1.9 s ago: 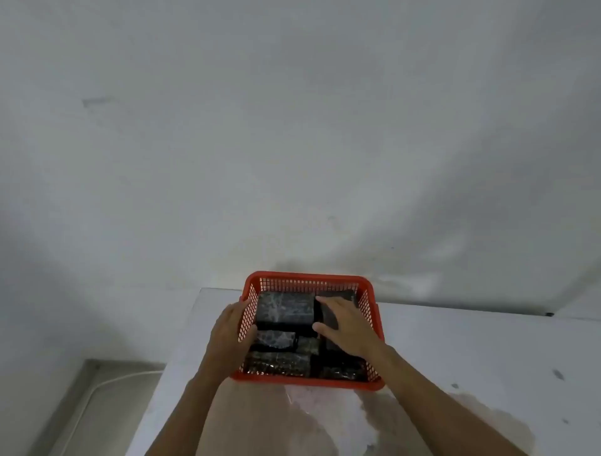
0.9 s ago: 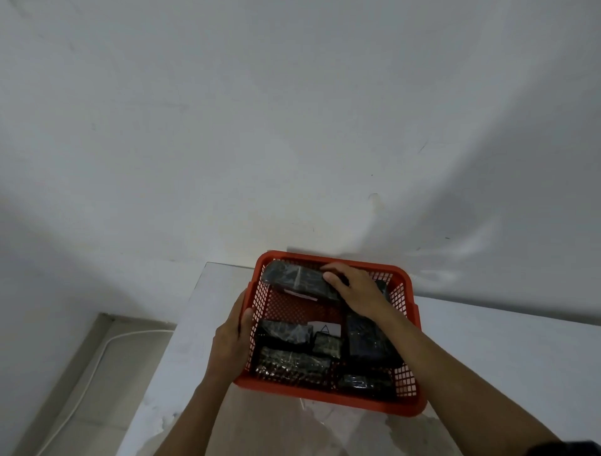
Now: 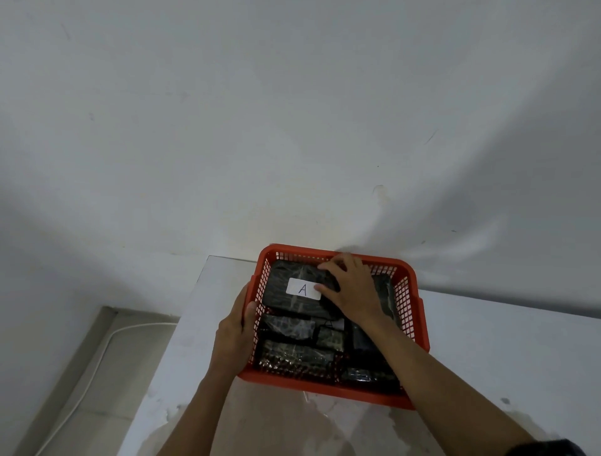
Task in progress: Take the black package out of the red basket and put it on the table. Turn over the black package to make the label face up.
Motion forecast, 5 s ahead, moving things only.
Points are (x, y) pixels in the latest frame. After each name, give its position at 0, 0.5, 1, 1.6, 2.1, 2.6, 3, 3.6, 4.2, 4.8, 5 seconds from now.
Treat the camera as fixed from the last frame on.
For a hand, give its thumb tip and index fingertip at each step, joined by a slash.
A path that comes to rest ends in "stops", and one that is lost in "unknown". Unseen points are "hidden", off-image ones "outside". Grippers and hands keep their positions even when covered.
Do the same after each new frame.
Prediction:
large smooth black package: (377, 315) (369, 313) (368, 311) (457, 345) (491, 451) outside outside outside outside outside outside
left hand: (255, 303)/(254, 281) (256, 303)/(255, 281) (254, 302)/(260, 291) (256, 307)/(257, 280) (261, 317)/(255, 288) (371, 433)/(359, 385) outside outside outside outside outside
right hand: (318, 286)/(323, 269) (352, 306)/(380, 283) (349, 306)/(381, 282) (430, 328)/(477, 300) (456, 429)/(502, 406) outside/(490, 447) outside outside outside outside outside

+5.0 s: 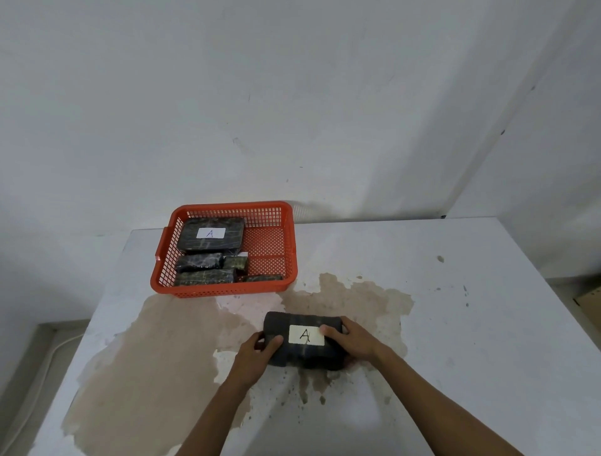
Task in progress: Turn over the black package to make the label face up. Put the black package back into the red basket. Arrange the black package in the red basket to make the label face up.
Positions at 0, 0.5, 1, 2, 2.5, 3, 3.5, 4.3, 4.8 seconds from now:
large smooth black package: (304, 340) (287, 289) (260, 234) (254, 233) (252, 226) stops
left hand: (280, 337)/(272, 335) (258, 260)/(260, 257) (231, 244)/(226, 230) (172, 243)/(165, 233) (170, 247)/(166, 240) (174, 249)/(167, 247) stops
right hand: (319, 326)/(329, 323) (304, 279)/(302, 284) (272, 229)/(279, 233) (252, 244)/(265, 229) (240, 259)/(243, 245) (238, 265)/(239, 250) (240, 250)/(239, 250) (236, 249)/(238, 249) (231, 258)/(236, 252)

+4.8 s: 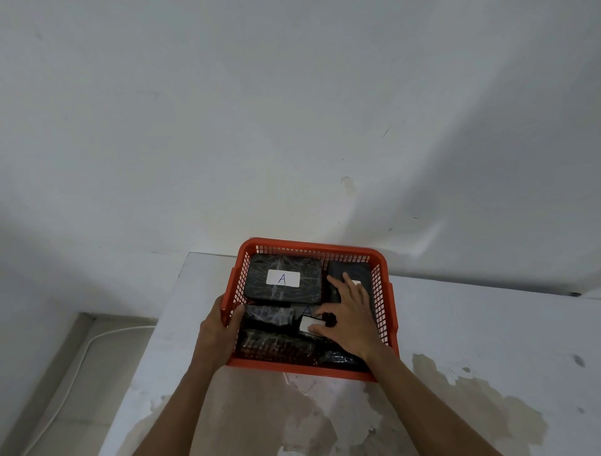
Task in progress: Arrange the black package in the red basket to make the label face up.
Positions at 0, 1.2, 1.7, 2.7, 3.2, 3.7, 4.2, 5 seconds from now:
right hand: (310, 324)/(313, 313) (285, 326)/(290, 306) (285, 315)/(288, 305) (282, 324)/(286, 307) (282, 323)/(285, 317) (289, 318)/(285, 306) (283, 330)/(279, 301) (283, 333)/(282, 316)

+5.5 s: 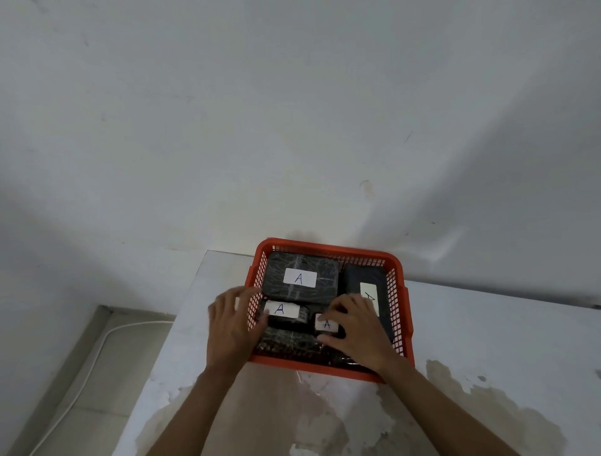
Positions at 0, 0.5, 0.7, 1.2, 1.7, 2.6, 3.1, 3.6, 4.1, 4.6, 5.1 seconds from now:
long black wrapped package: (289, 341) (299, 346) (300, 347) (300, 350) (298, 344) stops
slim black wrapped package: (348, 362) (348, 362) (348, 362) (348, 362) (348, 362) (349, 357) (358, 344) (359, 347) (363, 349) (357, 357) (359, 356)
left hand: (267, 311)/(256, 291) (294, 339)/(294, 323) (294, 342)/(294, 335) (296, 346)/(294, 329) (295, 349)/(298, 325) (278, 320)/(260, 286) (275, 319)/(259, 285) (275, 320)/(260, 287) (273, 320)/(259, 288) (274, 319)/(258, 287) (273, 322)/(252, 292)
right hand: (318, 335)/(319, 317) (356, 330)/(365, 314) (356, 329)/(365, 314) (358, 327)/(365, 314) (358, 327)/(366, 315) (337, 359)/(333, 348) (344, 356)/(349, 345) (371, 338)/(366, 322) (383, 355)/(380, 337) (379, 367)/(374, 346) (371, 361)/(372, 348)

